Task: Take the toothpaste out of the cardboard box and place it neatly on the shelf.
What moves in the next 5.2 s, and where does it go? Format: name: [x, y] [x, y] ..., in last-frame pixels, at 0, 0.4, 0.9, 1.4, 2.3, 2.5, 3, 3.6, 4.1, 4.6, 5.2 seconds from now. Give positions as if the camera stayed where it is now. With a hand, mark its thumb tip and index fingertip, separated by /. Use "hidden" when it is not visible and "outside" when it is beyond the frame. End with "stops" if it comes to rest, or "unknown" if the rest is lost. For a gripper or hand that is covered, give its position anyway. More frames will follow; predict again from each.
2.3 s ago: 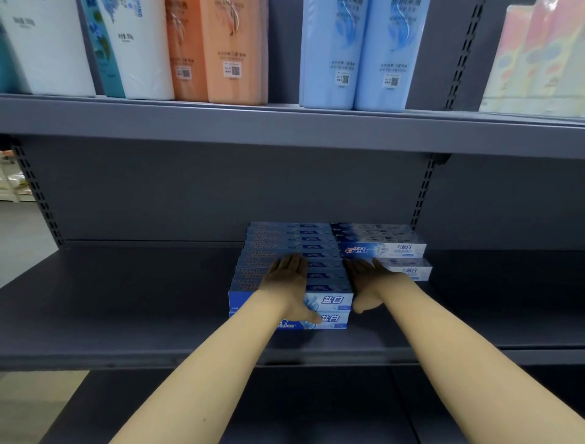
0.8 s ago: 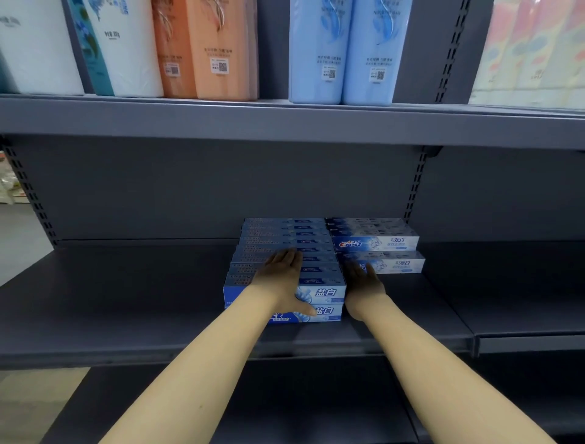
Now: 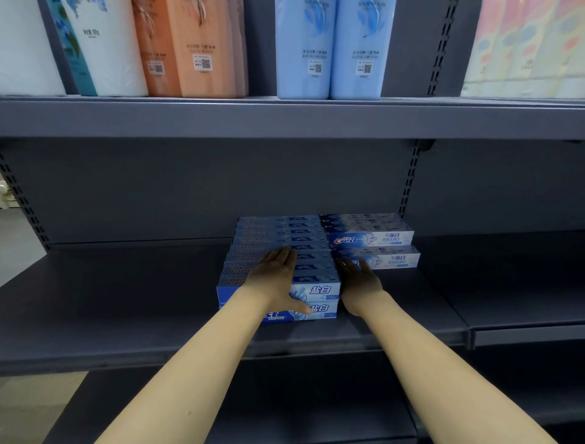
left hand: [314, 306]/[296, 242] [313, 306]/[295, 242] [314, 306]/[292, 241] [282, 243]/[250, 215] [261, 234]/[245, 226] [265, 241]/[250, 227] [263, 245]/[249, 235] [267, 239]/[252, 229] [278, 247]/[261, 231] [281, 250]/[267, 239] [283, 311]/[265, 262]
right hand: [333, 286]/[327, 258] [335, 284]/[325, 257] [338, 272]/[328, 240] [339, 232]/[338, 208] [268, 247]/[284, 227] [268, 246]/[284, 228] [268, 247]/[284, 228] [279, 240]/[289, 227] [302, 244]/[309, 231] [297, 255]/[301, 239] [291, 305]/[304, 259]

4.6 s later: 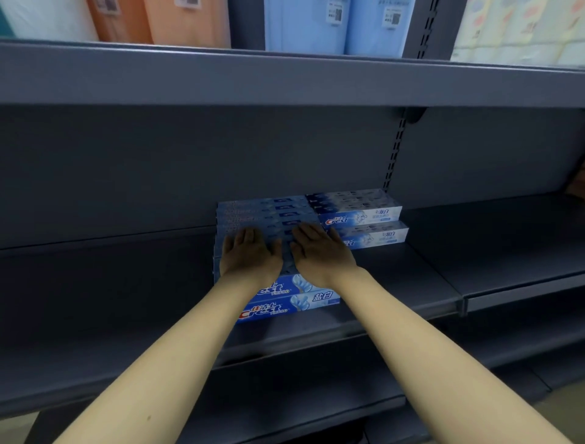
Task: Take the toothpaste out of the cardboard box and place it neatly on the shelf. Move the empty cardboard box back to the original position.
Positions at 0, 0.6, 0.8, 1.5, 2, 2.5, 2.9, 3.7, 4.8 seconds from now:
left hand: [275, 238]/[255, 226] [288, 305]/[261, 253] [278, 314]/[260, 251] [393, 243]/[366, 188] [357, 246]/[340, 195] [346, 242]/[334, 197] [345, 241]/[332, 198] [393, 250]/[355, 214] outside/[305, 415]
right hand: [293, 242]/[293, 223] [296, 297]/[304, 246] [297, 296]/[303, 246] [390, 231]/[386, 198] [377, 236]/[379, 191] [373, 237]/[372, 191] [374, 237]/[370, 190] [386, 249]/[394, 209] outside/[377, 386]

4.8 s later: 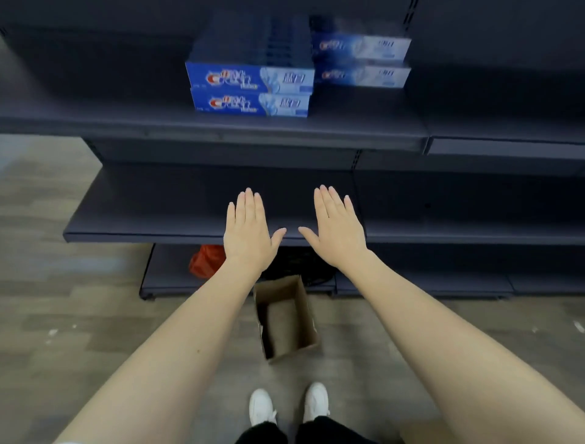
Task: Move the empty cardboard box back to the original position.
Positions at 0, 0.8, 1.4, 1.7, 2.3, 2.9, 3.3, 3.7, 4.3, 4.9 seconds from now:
empty brown cardboard box: [286, 318] [286, 318] [282, 315] [273, 319] [180, 343] outside outside outside outside hidden
left hand: [284, 224]/[255, 189] [273, 320]/[251, 304] [262, 330]/[247, 320] [255, 336]/[243, 322] [172, 377]/[148, 359] outside outside outside outside unknown
right hand: [301, 224]/[319, 186] [308, 327]/[317, 301] [306, 316]/[316, 300] [302, 319]/[302, 300] [242, 329]/[226, 298] [36, 361]/[25, 336] outside outside outside outside

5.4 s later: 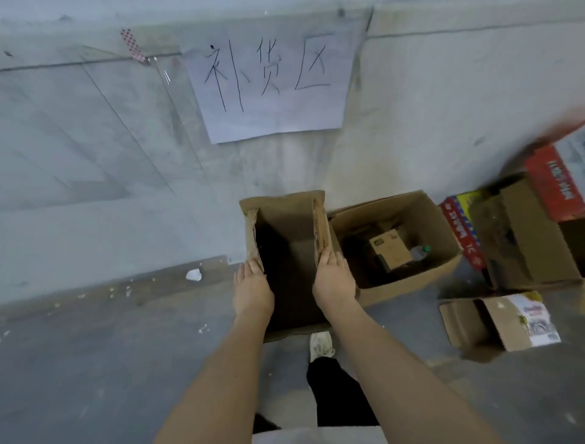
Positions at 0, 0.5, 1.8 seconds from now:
left hand: [256, 278]/[247, 252] [271, 271]/[261, 252] [279, 253]/[259, 241]
right hand: [324, 273]/[332, 240] [328, 263]/[329, 241] [297, 255]/[307, 235]

